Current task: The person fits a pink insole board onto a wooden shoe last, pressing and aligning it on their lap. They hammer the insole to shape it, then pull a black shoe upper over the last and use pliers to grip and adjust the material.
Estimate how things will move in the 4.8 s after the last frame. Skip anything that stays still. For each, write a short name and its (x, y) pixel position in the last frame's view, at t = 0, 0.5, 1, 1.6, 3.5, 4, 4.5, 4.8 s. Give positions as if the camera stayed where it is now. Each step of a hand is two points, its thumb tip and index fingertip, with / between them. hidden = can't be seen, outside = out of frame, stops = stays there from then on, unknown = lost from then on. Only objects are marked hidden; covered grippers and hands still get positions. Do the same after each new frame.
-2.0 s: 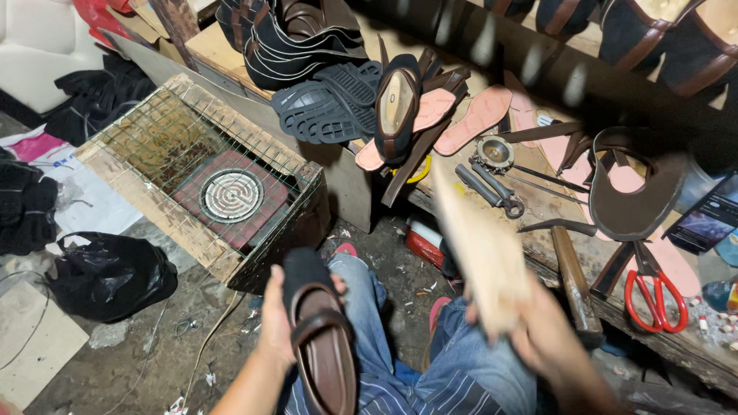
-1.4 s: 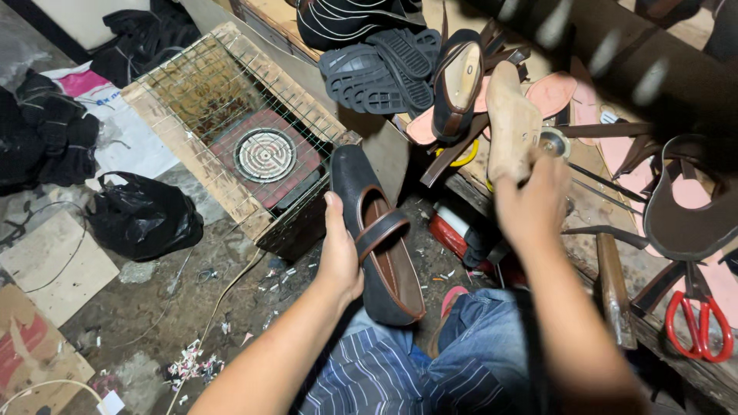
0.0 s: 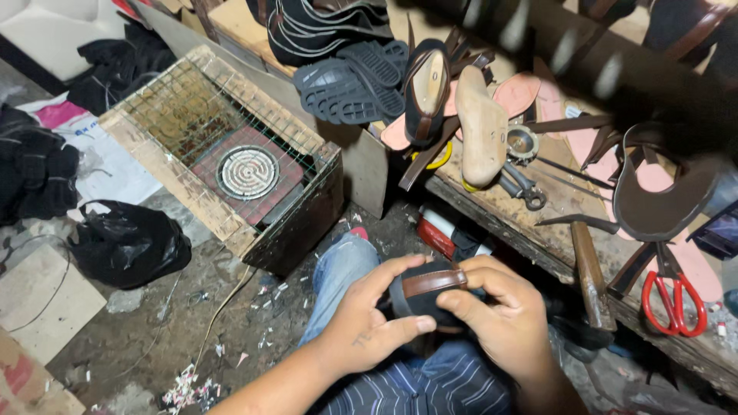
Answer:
black shoe with brown strap: (429, 294) (387, 285) (401, 315) (377, 239) hidden hidden hidden hidden
wooden shoe last: (431, 81) (431, 81) (431, 81) (431, 81) (431, 81) (431, 81) (431, 81) (411, 91)
left hand: (428, 330)/(424, 263) (318, 217)/(350, 198) (361, 223)/(391, 231) (283, 212)/(307, 205) unknown
right hand: (446, 305)/(450, 285) (472, 279)/(441, 260) (412, 283)/(402, 268) (456, 270)/(445, 239) unknown

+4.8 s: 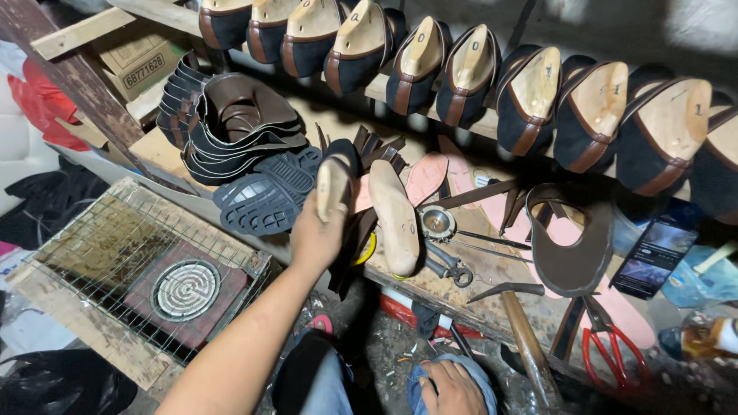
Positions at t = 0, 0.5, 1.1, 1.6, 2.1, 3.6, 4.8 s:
black shoe with brown strap: (339, 184) (355, 272) (401, 390) (426, 361) (413, 364) (317, 364) (370, 395)
wooden shoe last: (332, 188) (328, 294) (424, 342) (443, 314) (431, 304) outside outside
left hand: (337, 205)/(314, 187) (337, 356)/(311, 300) (320, 333)/(346, 333) (348, 332)/(365, 332) (340, 348)/(357, 345) (250, 325)/(303, 308) outside/(367, 360)
right hand: (424, 380)/(424, 364) (385, 385)/(406, 321) (509, 369)/(475, 358) (489, 328)/(478, 317) (473, 330)/(455, 313) outside/(367, 372) (389, 411)/(396, 380)

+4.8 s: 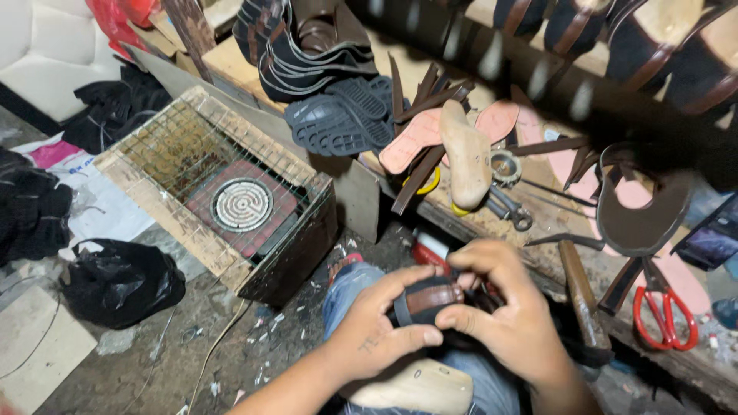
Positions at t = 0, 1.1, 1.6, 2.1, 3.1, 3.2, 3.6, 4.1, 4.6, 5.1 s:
right hand: (447, 319)/(456, 294) (421, 218)/(425, 207) (421, 231)/(427, 219) (421, 326)/(422, 308) (481, 323)/(485, 310) (484, 327)/(488, 315) (490, 347)/(491, 332) (474, 357)/(479, 336) (477, 345)/(480, 338) (479, 352)/(483, 348)

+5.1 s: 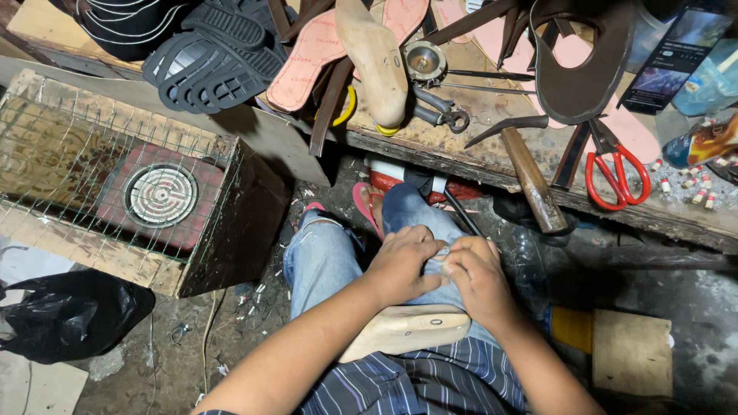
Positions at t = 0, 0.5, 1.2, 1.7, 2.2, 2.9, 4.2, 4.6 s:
left hand: (443, 284)/(443, 251) (433, 261)/(428, 253) (443, 279)/(443, 268) (440, 278)/(437, 270) (443, 278)/(443, 271) (444, 261)/(441, 264) (437, 263)/(441, 262) (437, 273)/(435, 261)
right hand: (448, 267)/(451, 263) (448, 265)/(452, 249) (480, 195)/(480, 190) (493, 104)/(495, 110) (497, 95)/(497, 90) (466, 273)/(464, 266) (454, 275)/(460, 272) (455, 274)/(460, 271)

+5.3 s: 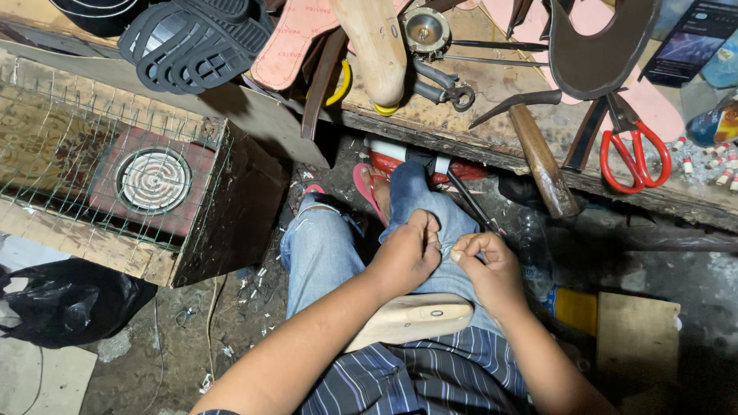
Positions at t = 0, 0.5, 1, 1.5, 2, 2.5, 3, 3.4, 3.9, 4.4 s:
left hand: (435, 247)/(433, 232) (437, 252)/(434, 243) (435, 250)/(433, 240) (431, 248)/(427, 239) (433, 248)/(428, 239) (422, 245)/(423, 238) (435, 255)/(431, 247) (432, 251)/(426, 246) (433, 267)/(431, 259) (428, 258)/(413, 261)
right hand: (456, 257)/(469, 256) (449, 257)/(457, 243) (443, 252)/(447, 245) (443, 254)/(444, 241) (447, 256)/(450, 247) (447, 255)/(452, 247) (449, 250)/(452, 244) (450, 250)/(451, 243) (452, 259)/(453, 254) (448, 266)/(448, 261)

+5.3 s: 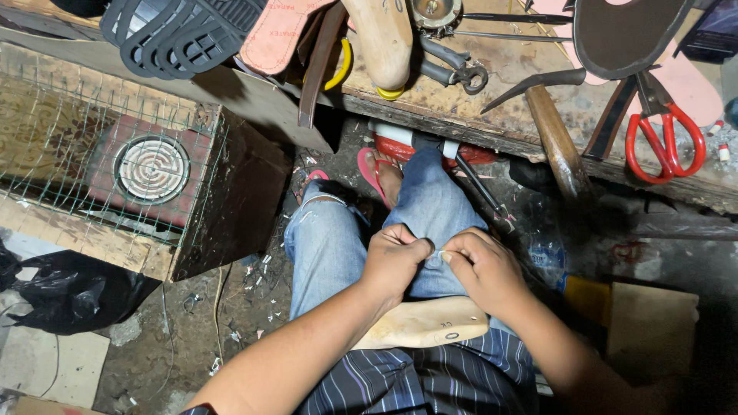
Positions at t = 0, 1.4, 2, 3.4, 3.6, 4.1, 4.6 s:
left hand: (430, 245)/(416, 247) (430, 244)/(410, 236) (433, 252)/(417, 236) (440, 244)/(443, 237) (441, 249)/(441, 244) stops
right hand: (448, 255)/(450, 249) (448, 264)/(444, 253) (452, 245)/(453, 238) (455, 259)/(458, 248) (463, 260)/(466, 256) (461, 254)/(467, 243) (462, 253)/(461, 248)

